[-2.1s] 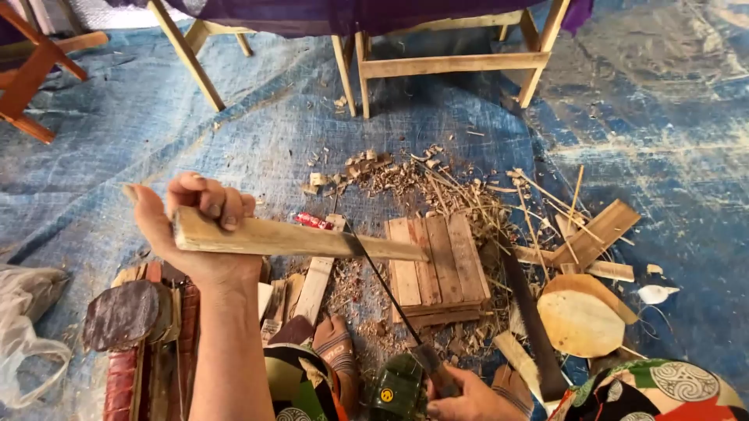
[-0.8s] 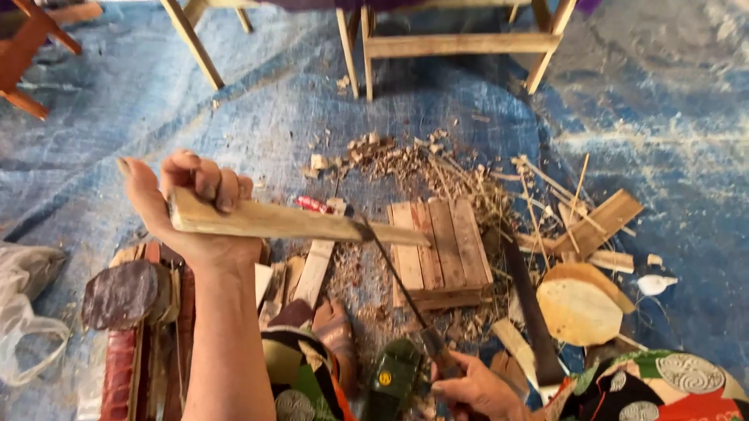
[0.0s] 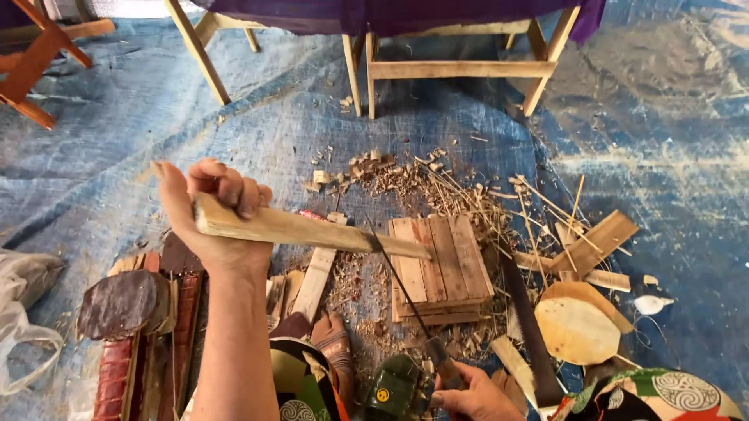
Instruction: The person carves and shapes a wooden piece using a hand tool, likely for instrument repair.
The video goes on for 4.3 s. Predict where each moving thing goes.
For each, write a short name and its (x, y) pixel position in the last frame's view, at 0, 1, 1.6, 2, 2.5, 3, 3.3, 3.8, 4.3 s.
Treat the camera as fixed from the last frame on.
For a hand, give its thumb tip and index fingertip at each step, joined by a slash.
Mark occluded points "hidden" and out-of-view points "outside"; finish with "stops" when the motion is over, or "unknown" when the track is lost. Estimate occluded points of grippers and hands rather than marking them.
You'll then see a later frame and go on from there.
tapered pale wooden piece: (302, 230) (325, 225) (303, 218) (273, 227) (206, 196) (204, 190) (166, 198) (132, 207) (135, 210)
hooked carving knife: (424, 327) (436, 334) (454, 322) (514, 334) (478, 316) (443, 299) stops
block of stacked wooden slats: (440, 265) (440, 265) (440, 265) (440, 265) (426, 259) (423, 270) (428, 268) (419, 277) (417, 278)
left hand: (157, 170)/(215, 179) (268, 170)/(233, 148) (225, 160)/(225, 139) (195, 174)/(199, 149) (202, 167)/(202, 135) (196, 169)/(190, 131) (152, 177)/(156, 142) (119, 189)/(132, 153) (132, 187)/(130, 160)
right hand: (437, 398)/(438, 388) (447, 390)/(448, 383) (467, 373)/(470, 370) (533, 378)/(557, 378) (491, 266)/(496, 274) (481, 276)/(485, 280) (496, 277)/(497, 274) (489, 298)/(493, 300) (490, 308)/(494, 301)

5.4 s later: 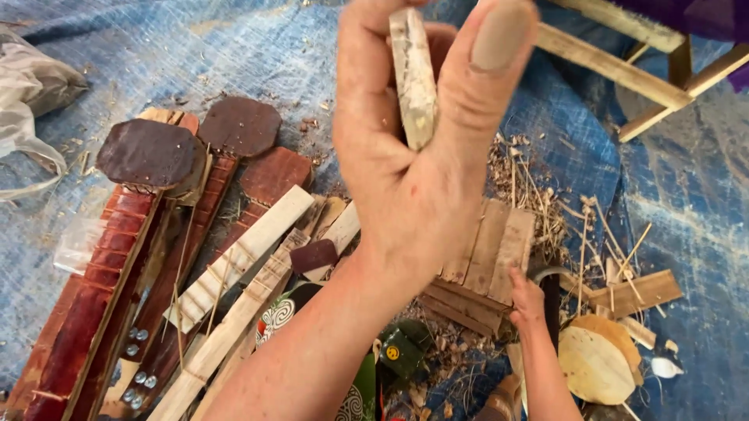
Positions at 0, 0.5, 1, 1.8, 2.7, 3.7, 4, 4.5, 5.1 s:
tapered pale wooden piece: (414, 84) (498, 88) (507, 89) (551, 163) (589, 190) (597, 240) (597, 229) (609, 232) (581, 225)
hooked carving knife: (543, 281) (543, 281) (543, 281) (660, 364) (599, 365) (485, 325) (513, 319) (498, 325) (551, 336)
block of stacked wooden slats: (477, 262) (493, 302) (488, 269) (487, 285) stops
left hand: (491, 53)/(456, 6) (558, 85)/(523, 45) (579, 73)/(556, 32) (547, 16)/outside (598, 82)/(602, 51) (612, 174)/(560, 149) (623, 150)/(563, 121) (638, 147)/(574, 132) (586, 120)/(541, 113)
right hand: (514, 265)/(510, 277) (510, 285)/(506, 285) (511, 291)/(507, 289) (540, 343)/(540, 337) (479, 364)/(488, 365) (467, 367)/(470, 357) (460, 341)/(463, 339) (463, 362)/(469, 355) (451, 325)/(454, 325)

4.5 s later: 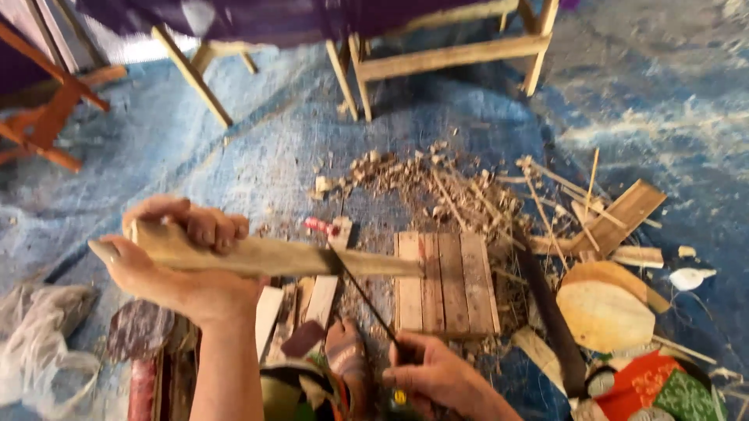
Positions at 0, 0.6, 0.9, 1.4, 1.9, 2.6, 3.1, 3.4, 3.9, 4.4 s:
tapered pale wooden piece: (272, 257) (258, 260) (254, 268) (246, 274) (242, 279) (242, 274) (271, 266) (267, 271) (263, 275) (265, 279)
hooked carving knife: (389, 333) (416, 325) (417, 332) (401, 336) (385, 345) (411, 337) (417, 343) (415, 337) (424, 340) (424, 350)
left hand: (105, 252)/(184, 219) (78, 252)/(164, 218) (74, 263)/(168, 223) (70, 279)/(160, 231) (67, 280)/(158, 239) (64, 272)/(156, 233) (140, 236)/(209, 207) (114, 249)/(187, 226) (107, 253)/(183, 232) (106, 262)/(188, 237)
right hand: (390, 379)/(400, 368) (412, 341)/(417, 339) (419, 340)/(405, 328) (397, 368)/(397, 362) (385, 389)/(389, 384) (409, 361)/(416, 360) (418, 361)/(425, 361) (415, 369)/(420, 365) (423, 367)/(429, 366) (422, 374)/(428, 372)

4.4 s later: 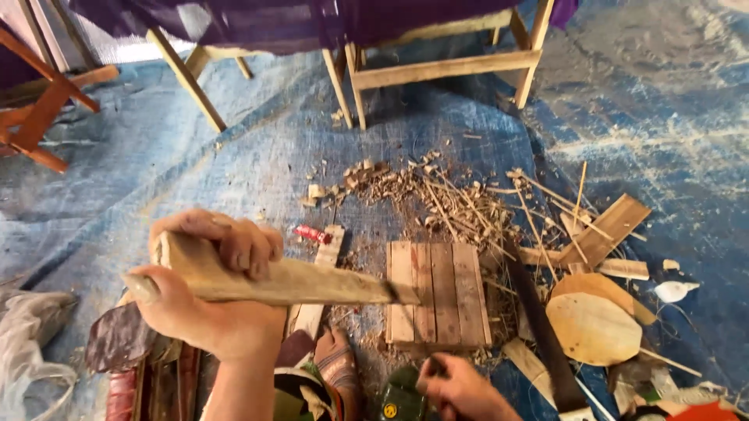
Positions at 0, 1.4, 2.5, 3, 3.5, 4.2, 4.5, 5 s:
tapered pale wooden piece: (281, 281) (275, 259) (267, 270) (265, 269) (263, 270) (267, 272) (272, 272) (289, 243)
hooked carving knife: (428, 357) (408, 355) (420, 352) (428, 350) (412, 362) (406, 354) (425, 347) (452, 333)
left hand: (128, 258)/(207, 236) (121, 230)/(203, 211) (121, 242)/(193, 218) (114, 249)/(190, 214) (116, 247)/(202, 217) (109, 258)/(196, 227) (99, 259)/(192, 219) (209, 207)/(202, 196)
right hand: (420, 383)/(426, 382) (408, 416)/(414, 407) (413, 387)/(418, 381) (420, 373)/(424, 374) outside/(418, 415) (406, 408)/(412, 399) (416, 372)/(423, 371) (446, 356)/(449, 357)

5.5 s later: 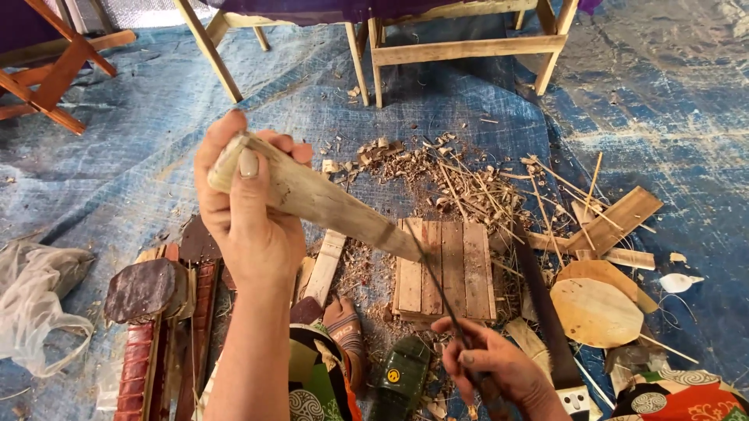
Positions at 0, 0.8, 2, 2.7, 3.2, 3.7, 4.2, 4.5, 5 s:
tapered pale wooden piece: (314, 199) (306, 226) (293, 219) (290, 223) (287, 224) (291, 223) (290, 222) (300, 227) (301, 218)
hooked carving knife: (454, 322) (420, 324) (428, 312) (422, 315) (407, 324) (410, 320) (411, 316) (418, 317) (416, 322)
left hand: (254, 159)/(234, 117) (203, 168)/(209, 168) (172, 169)/(183, 162) (173, 177)/(183, 168) (158, 170)/(175, 167) (169, 170)/(182, 166) (171, 167)/(180, 164) (198, 174)/(203, 165) (209, 153)/(216, 150)
right hand: (460, 356)/(435, 328) (416, 353)/(416, 348) (419, 336)/(422, 332) (415, 336)/(420, 338) (405, 356)/(407, 353) (406, 352)/(410, 351) (411, 344)/(412, 344) (411, 343)/(414, 346) (408, 364)/(411, 354)

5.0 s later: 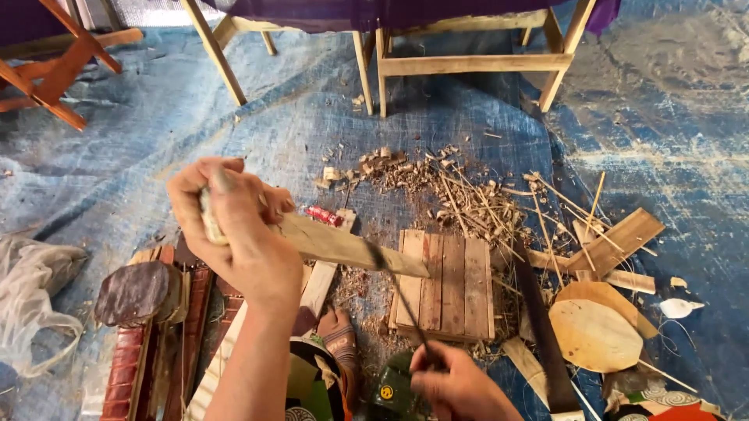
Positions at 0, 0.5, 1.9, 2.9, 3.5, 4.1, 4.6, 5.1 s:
tapered pale wooden piece: (314, 240) (311, 250) (302, 246) (301, 242) (303, 242) (306, 244) (305, 251) (294, 242)
left hand: (223, 172)/(229, 168) (203, 185)/(213, 188) (187, 189)/(200, 187) (207, 180)/(203, 175) (214, 180)/(206, 178) (210, 180)/(205, 178) (190, 185)/(184, 185) (175, 184)/(169, 180)
right hand: (413, 383)/(416, 371) (414, 379)/(420, 376) (412, 376)/(417, 370) (418, 375)/(416, 369) (420, 375)/(415, 370) (415, 374)/(416, 371) (422, 364)/(425, 364) (411, 369)/(410, 364)

